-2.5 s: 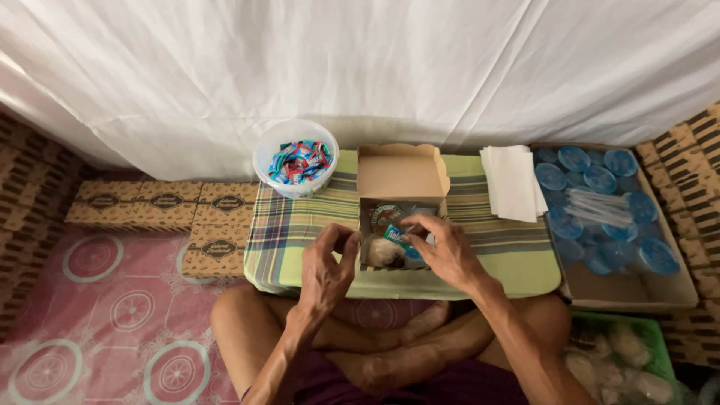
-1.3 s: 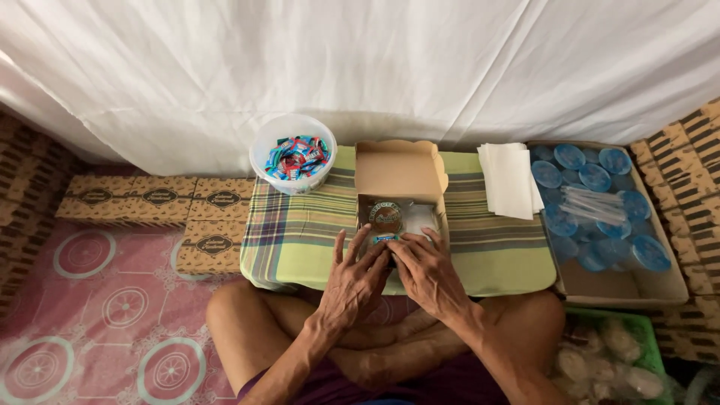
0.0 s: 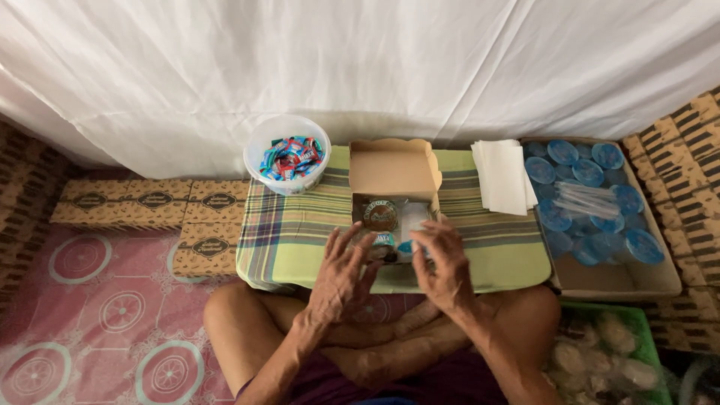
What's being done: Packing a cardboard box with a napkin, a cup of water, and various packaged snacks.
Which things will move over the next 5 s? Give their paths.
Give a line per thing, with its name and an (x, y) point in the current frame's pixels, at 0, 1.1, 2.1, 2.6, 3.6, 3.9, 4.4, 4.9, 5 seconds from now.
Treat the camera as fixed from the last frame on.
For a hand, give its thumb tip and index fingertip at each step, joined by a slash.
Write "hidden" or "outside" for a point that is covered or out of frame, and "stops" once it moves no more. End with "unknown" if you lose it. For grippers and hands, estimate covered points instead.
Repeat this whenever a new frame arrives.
left hand: (377, 261)/(377, 236) (390, 267)/(390, 243) (356, 190)/(359, 166) (345, 242)/(361, 202) (348, 263)/(364, 232) (349, 262)/(366, 229) (352, 261)/(365, 233) stops
right hand: (417, 245)/(412, 234) (428, 240)/(418, 232) (446, 197)/(446, 188) (446, 236)/(439, 209) (445, 264)/(437, 234) (417, 264)/(436, 233) (413, 262)/(428, 228) stops

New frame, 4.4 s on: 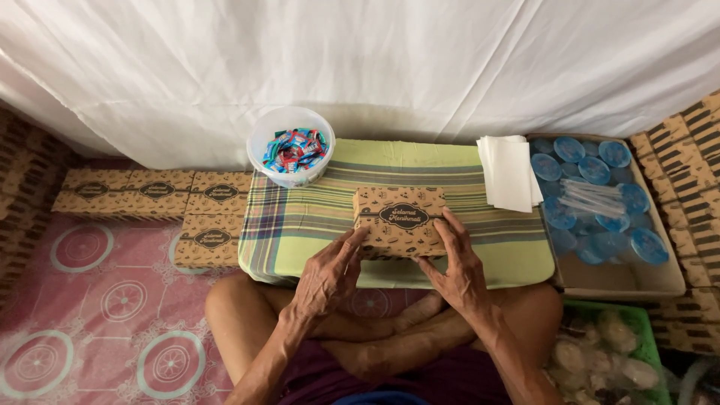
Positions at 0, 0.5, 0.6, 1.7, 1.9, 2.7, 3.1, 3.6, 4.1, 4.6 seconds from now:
patterned brown cardboard snack box: (402, 223) (404, 222) (404, 223) (403, 225) (402, 222) (384, 240) (361, 244) (342, 247) (334, 247) (324, 252)
left hand: (356, 252)/(369, 224) (358, 254)/(370, 225) (358, 255)/(371, 226) (365, 254)/(355, 220) (371, 248)/(357, 217) (344, 289)/(332, 258) (357, 294)/(352, 285) (350, 286)/(343, 282) (342, 282)/(331, 281) (328, 286)/(319, 284)
right hand: (417, 255)/(433, 221) (412, 254)/(434, 215) (412, 255)/(435, 216) (424, 249)/(447, 212) (423, 239)/(440, 209) (394, 270)/(418, 231) (374, 277)/(395, 243) (361, 291)/(370, 256) (341, 301)/(359, 261) (355, 308)/(367, 266)

